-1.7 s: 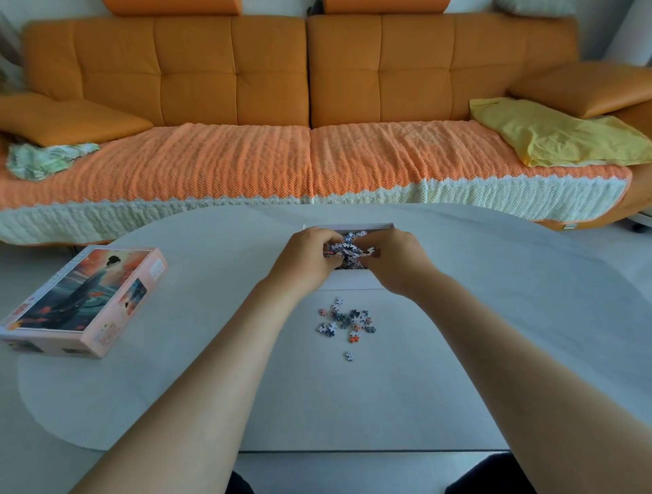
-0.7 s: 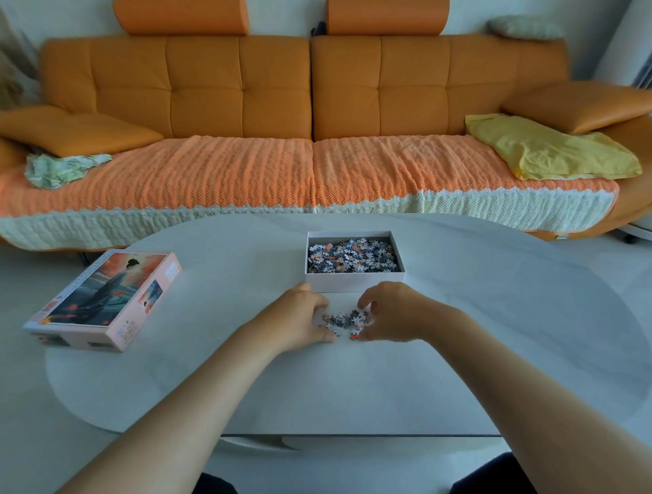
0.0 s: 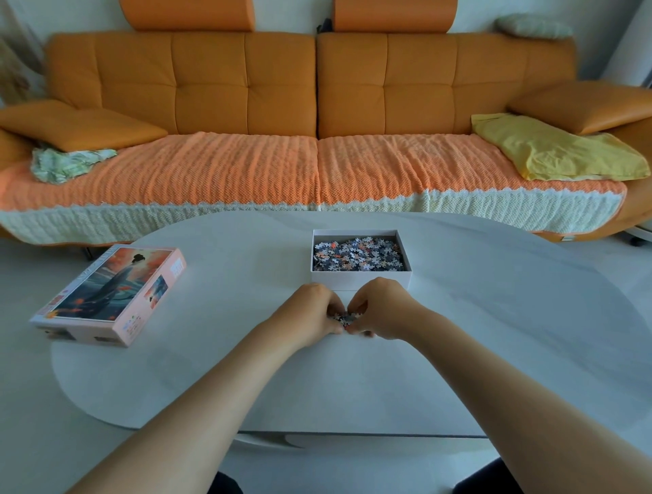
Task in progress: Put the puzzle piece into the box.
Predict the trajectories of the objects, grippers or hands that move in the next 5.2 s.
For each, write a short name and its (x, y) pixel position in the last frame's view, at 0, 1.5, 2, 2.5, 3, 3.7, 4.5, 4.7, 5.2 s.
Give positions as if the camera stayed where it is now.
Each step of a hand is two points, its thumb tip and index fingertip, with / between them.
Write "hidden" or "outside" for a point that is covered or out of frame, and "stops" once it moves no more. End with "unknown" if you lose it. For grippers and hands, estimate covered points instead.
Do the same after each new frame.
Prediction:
small pile of jigsaw puzzle pieces: (345, 319) (349, 325) (348, 320) (344, 317) (348, 289) (344, 321) stops
left hand: (343, 325)/(345, 311) (351, 310)/(350, 295) (346, 333)/(340, 312) (341, 326)/(343, 317) (352, 296)/(347, 290) (344, 282)/(350, 279) (338, 327)/(337, 317) (338, 326)/(339, 320) (341, 323)/(344, 312)
right hand: (353, 330)/(355, 327) (362, 320)/(350, 299) (351, 328)/(345, 306) (348, 321)/(348, 319) (357, 295)/(354, 291) (358, 291)/(347, 289) (345, 326)/(341, 316) (342, 326)/(344, 320) (358, 310)/(353, 311)

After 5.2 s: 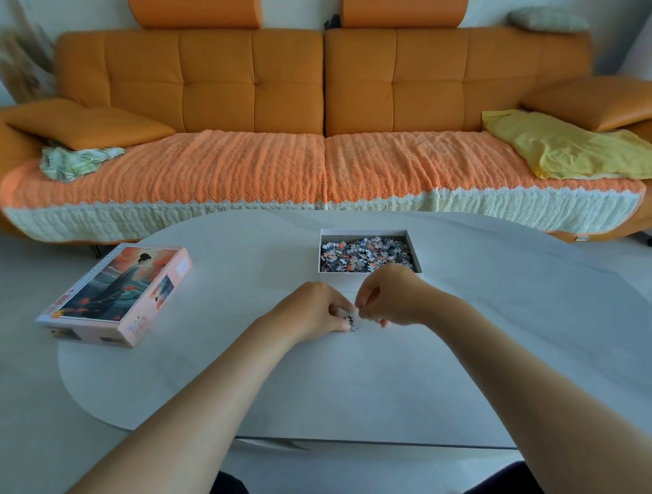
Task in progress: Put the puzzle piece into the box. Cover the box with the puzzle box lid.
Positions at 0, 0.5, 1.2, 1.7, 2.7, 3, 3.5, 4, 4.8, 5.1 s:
small pile of jigsaw puzzle pieces: (349, 322) (353, 321) (353, 250) hidden hidden hidden hidden hidden hidden hidden
pink illustrated puzzle box lid: (117, 290) (117, 290) (117, 290) (117, 290) (117, 290) (117, 288) (141, 272) (265, 217) (372, 237) (370, 239)
left hand: (350, 326)/(352, 314) (356, 321)/(350, 318) (348, 248)/(353, 246) (357, 280)/(358, 254) (158, 302)/(151, 262) (148, 292)/(155, 254) (158, 286)/(150, 256) (274, 258)/(243, 210) (370, 258)/(347, 214) (367, 256)/(347, 223)
right hand: (367, 313)/(362, 314) (369, 275)/(362, 274) (379, 252)/(375, 252) (367, 277)/(361, 257) (186, 284)/(201, 246) (170, 276)/(181, 235) (189, 258)/(202, 232) (317, 213)/(320, 215) (419, 233)/(415, 229) (420, 237)/(417, 232)

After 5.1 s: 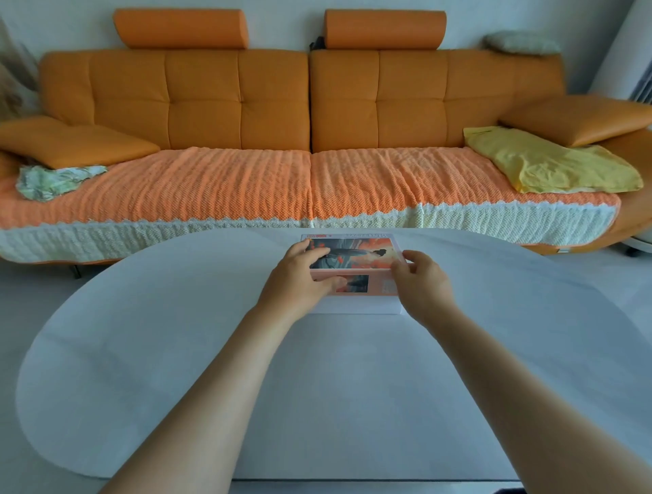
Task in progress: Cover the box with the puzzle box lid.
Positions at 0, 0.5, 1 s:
pink illustrated puzzle box lid: (349, 261) (350, 264) (351, 275)
left hand: (346, 278)/(327, 244) (334, 243)/(329, 230) (336, 261)/(329, 242)
right hand: (399, 258)/(398, 251) (372, 247)/(376, 224) (371, 264)/(374, 247)

